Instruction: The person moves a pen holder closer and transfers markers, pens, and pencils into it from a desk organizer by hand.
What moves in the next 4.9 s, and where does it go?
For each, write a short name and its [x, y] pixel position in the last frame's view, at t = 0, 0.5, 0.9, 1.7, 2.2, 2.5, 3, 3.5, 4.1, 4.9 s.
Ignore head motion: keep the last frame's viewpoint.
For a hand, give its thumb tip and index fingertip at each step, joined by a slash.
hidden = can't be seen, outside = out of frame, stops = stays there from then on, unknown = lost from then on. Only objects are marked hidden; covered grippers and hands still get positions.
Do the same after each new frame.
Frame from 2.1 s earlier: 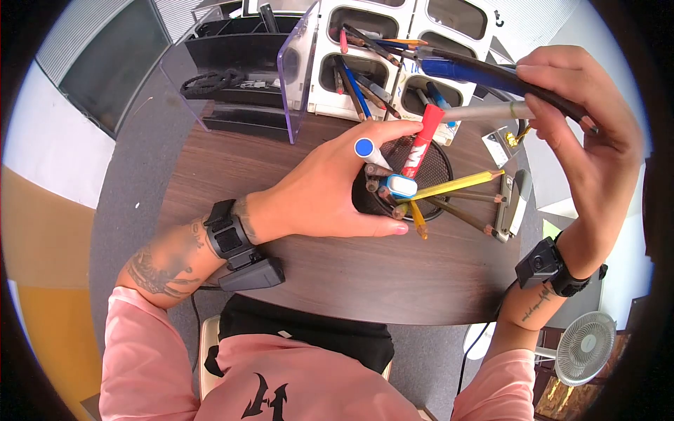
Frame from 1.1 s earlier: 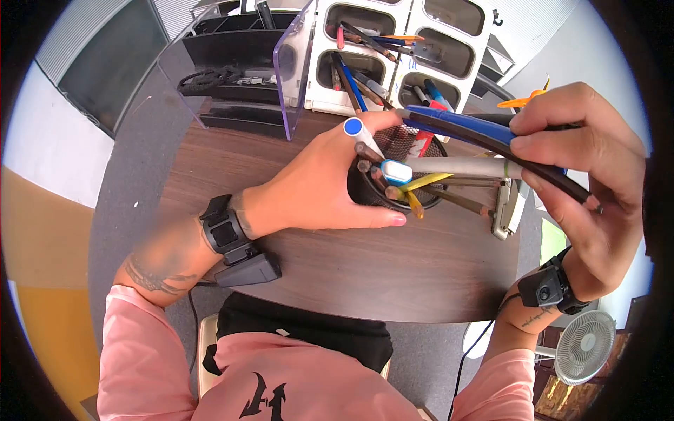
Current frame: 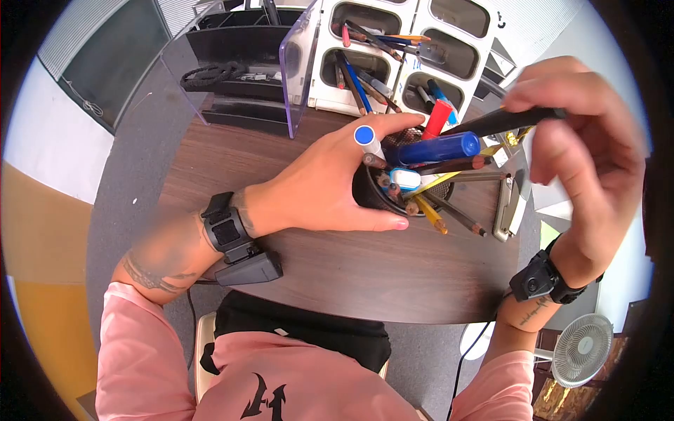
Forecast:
black mesh pen holder: [401, 175] [401, 174] [399, 175] [402, 172] [380, 179] hidden hidden hidden [370, 180] [393, 187]
bunch of pens and pencils with a blue marker: [442, 151] [423, 156] [396, 139] [384, 145] [374, 142] [350, 138] [328, 126] [305, 141] [381, 142] [394, 154]
left hand: [394, 227]/[414, 124] [394, 223]/[415, 124] [396, 226]/[418, 128] [407, 200]/[401, 146] [394, 223]/[413, 156] [368, 222]/[371, 189] [354, 223]/[371, 181] [363, 232]/[376, 189] [378, 229]/[384, 189] [391, 230]/[412, 166]
right hand: [550, 136]/[531, 95] [485, 107]/[467, 83] [414, 145]/[401, 100] [390, 201]/[389, 114] [398, 156]/[400, 124] [400, 160]/[416, 147] [400, 159]/[405, 133] [382, 173]/[396, 150] [458, 124]/[450, 76] [471, 231]/[459, 264]

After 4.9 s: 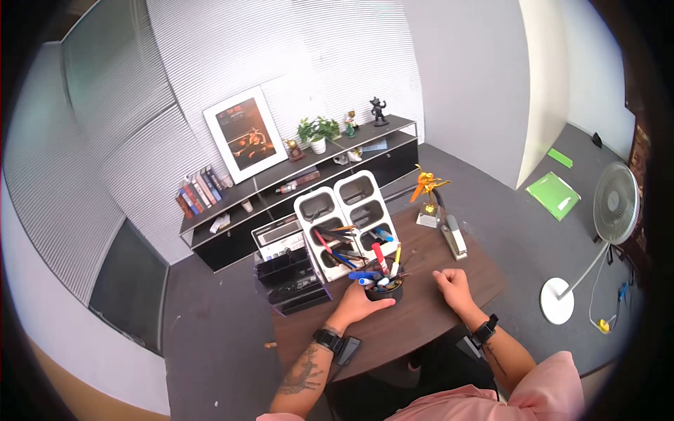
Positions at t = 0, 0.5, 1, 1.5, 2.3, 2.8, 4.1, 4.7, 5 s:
right hand: [436, 272]/[445, 289] [432, 276]/[443, 291] [426, 279]/[437, 291] [414, 273]/[426, 283] [391, 270]/[398, 276] stops

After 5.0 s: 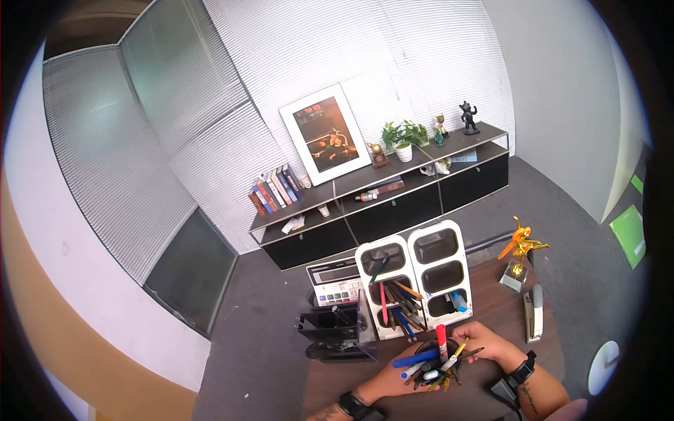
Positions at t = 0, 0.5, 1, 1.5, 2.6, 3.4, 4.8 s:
right hand: [448, 341]/[461, 351] [449, 341]/[461, 350] [452, 346]/[459, 351] [461, 352]/[464, 348] [461, 344]/[462, 347] [453, 335]/[453, 347] [453, 334]/[461, 345]

